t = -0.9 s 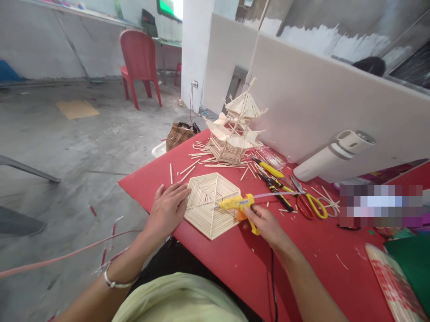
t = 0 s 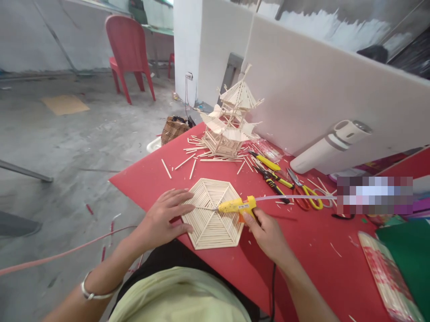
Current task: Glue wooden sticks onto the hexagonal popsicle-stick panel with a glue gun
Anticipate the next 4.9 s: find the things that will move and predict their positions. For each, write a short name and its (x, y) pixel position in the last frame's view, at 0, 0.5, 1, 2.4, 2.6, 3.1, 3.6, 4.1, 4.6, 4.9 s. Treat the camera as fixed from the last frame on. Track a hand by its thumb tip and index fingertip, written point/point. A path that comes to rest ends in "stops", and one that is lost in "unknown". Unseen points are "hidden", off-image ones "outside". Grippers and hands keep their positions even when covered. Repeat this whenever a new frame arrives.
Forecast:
yellow hot glue gun: (239, 207) (240, 204) (233, 209) (232, 209) (233, 211) (239, 213) (240, 212) (243, 211) (253, 221) (251, 222)
left hand: (193, 227)/(195, 209) (193, 231)/(195, 211) (193, 234)/(196, 211) (193, 239)/(197, 212) stops
right hand: (244, 214)/(244, 221) (245, 209)/(245, 218) (240, 214)/(241, 223) (241, 214)/(243, 224) (239, 216)/(242, 226) (247, 218)/(248, 226) (247, 219)/(248, 227) (249, 218)/(250, 228) (261, 232)/(263, 237) (259, 232)/(261, 240)

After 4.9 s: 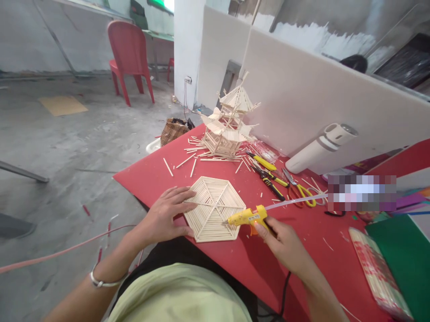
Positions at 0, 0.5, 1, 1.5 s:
right hand: (256, 225)/(259, 233) (256, 222)/(258, 230) (255, 217)/(258, 228) (253, 216)/(257, 226)

